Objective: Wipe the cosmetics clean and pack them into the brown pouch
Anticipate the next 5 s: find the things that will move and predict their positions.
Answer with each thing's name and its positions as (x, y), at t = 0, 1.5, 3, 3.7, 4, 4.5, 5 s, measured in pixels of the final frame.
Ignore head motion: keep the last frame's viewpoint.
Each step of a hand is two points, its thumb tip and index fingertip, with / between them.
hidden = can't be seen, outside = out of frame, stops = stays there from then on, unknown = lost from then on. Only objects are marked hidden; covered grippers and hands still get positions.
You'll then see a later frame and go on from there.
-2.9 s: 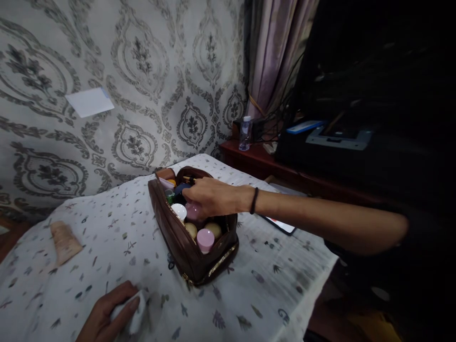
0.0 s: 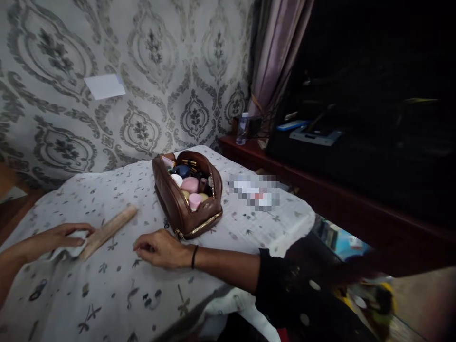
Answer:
crumpled white wipe: hidden (89, 241) (128, 242) (101, 245) (130, 245) (87, 251) (126, 249)

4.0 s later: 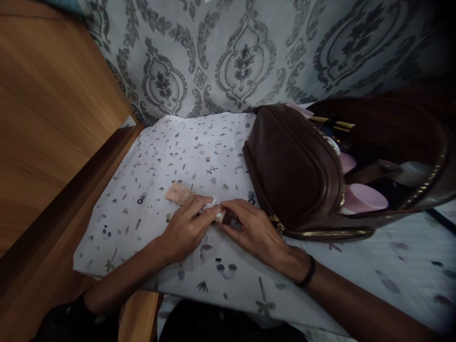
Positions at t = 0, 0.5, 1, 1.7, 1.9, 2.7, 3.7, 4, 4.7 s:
peach cosmetic tube: (192, 200) (198, 203) (195, 199) (200, 203) (195, 199) (207, 203) (209, 197) (202, 192) (211, 196)
crumpled white wipe: (213, 208) (170, 190) (209, 211) (170, 191) (207, 207) (187, 193) (178, 177) (223, 205) (187, 181)
left hand: (208, 214)/(221, 207) (169, 188)/(176, 185) (204, 220)/(214, 213) (169, 193)/(176, 189) (199, 217)/(212, 209) (186, 203)/(197, 190) (176, 184)/(186, 172) (215, 218)/(233, 203) (184, 188)/(194, 174)
right hand: (222, 221)/(218, 213) (222, 219)/(217, 210) (220, 220)/(214, 209) (222, 218)/(216, 207) (221, 218)/(216, 206) (223, 213)/(218, 205) (225, 211)/(220, 196) (226, 208)/(220, 200) (227, 206)/(222, 200)

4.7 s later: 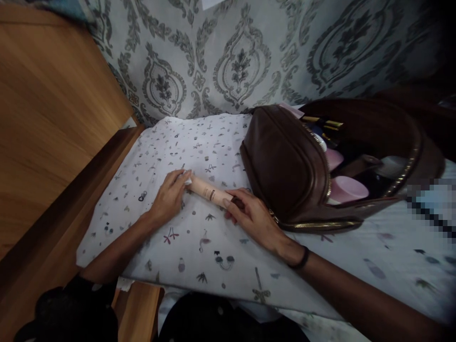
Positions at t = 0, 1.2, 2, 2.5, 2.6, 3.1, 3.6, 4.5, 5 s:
peach cosmetic tube: (209, 192) (208, 190) (208, 192) (215, 198) (208, 193) (198, 190) (204, 194) (212, 196) (211, 190)
crumpled white wipe: (187, 179) (178, 198) (181, 182) (208, 193) (191, 177) (221, 211) (175, 183) (190, 186) (185, 176)
left hand: (184, 185)/(194, 172) (172, 204)/(188, 193) (177, 184)/(185, 177) (199, 189)/(212, 187) (187, 179)/(197, 175) (213, 214)/(227, 205) (173, 185)/(180, 176) (185, 189)/(194, 178) (181, 181)/(190, 167)
right hand: (225, 201)/(221, 196) (226, 207)/(219, 195) (225, 206)/(219, 197) (226, 210)/(217, 198) (227, 209)/(218, 198) (224, 201)/(217, 196) (224, 202)/(217, 196) (226, 195)/(226, 210) (229, 195)/(224, 201)

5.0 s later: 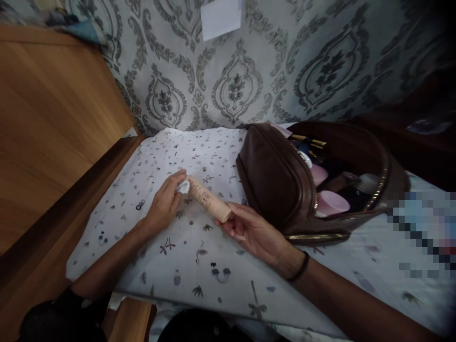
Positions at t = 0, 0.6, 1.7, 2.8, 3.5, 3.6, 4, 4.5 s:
peach cosmetic tube: (209, 200) (206, 208) (193, 205) (220, 178) (242, 188) (245, 190) (251, 194) (235, 239)
crumpled white wipe: (183, 186) (187, 186) (154, 173) (206, 210) (202, 222) (202, 224) (193, 222) (179, 218)
left hand: (180, 191)/(189, 178) (182, 189)/(194, 178) (160, 166)/(157, 169) (214, 208)/(212, 210) (205, 227)/(207, 205) (203, 230)/(205, 204) (204, 214)/(206, 227) (186, 192)/(188, 225)
right hand: (226, 206)/(220, 211) (222, 211)/(214, 211) (212, 226)/(204, 209) (219, 215)/(218, 189) (215, 211)/(216, 205) (213, 212)/(217, 210) (215, 223)/(212, 202) (199, 235)/(190, 221)

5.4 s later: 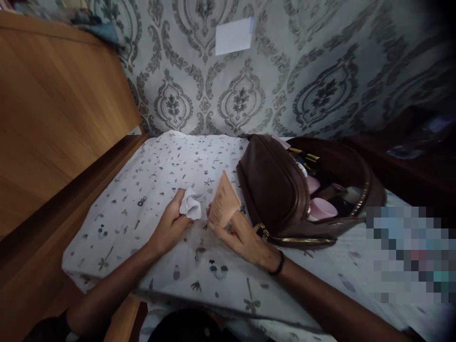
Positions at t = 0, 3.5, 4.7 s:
peach cosmetic tube: (224, 203) (308, 171) (306, 175)
left hand: (200, 214)/(197, 204) (222, 150)/(218, 145) (287, 135)/(279, 138)
right hand: (207, 226)/(208, 217) (330, 147)/(325, 143) (308, 166)/(300, 141)

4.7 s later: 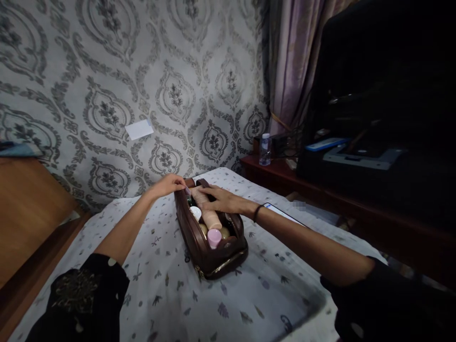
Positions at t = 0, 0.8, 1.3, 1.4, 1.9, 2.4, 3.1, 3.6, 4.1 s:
pale pink cosmetic tube: (187, 190) (190, 190) (179, 164) (183, 168) (194, 192) (199, 196) (190, 185) (187, 179) hidden
left hand: (186, 188)/(185, 190) (186, 191)/(189, 192) (168, 150)/(168, 153) (170, 154)/(169, 158) (193, 183)/(191, 179) (204, 207)/(207, 192) (194, 175)/(187, 180) (190, 162)/(183, 170) unknown
right hand: (200, 207)/(196, 188) (203, 206)/(195, 192) (203, 203)/(194, 189) (204, 203)/(195, 191) (207, 199)/(196, 190) (206, 199)/(201, 195) (205, 196)/(201, 192) stops

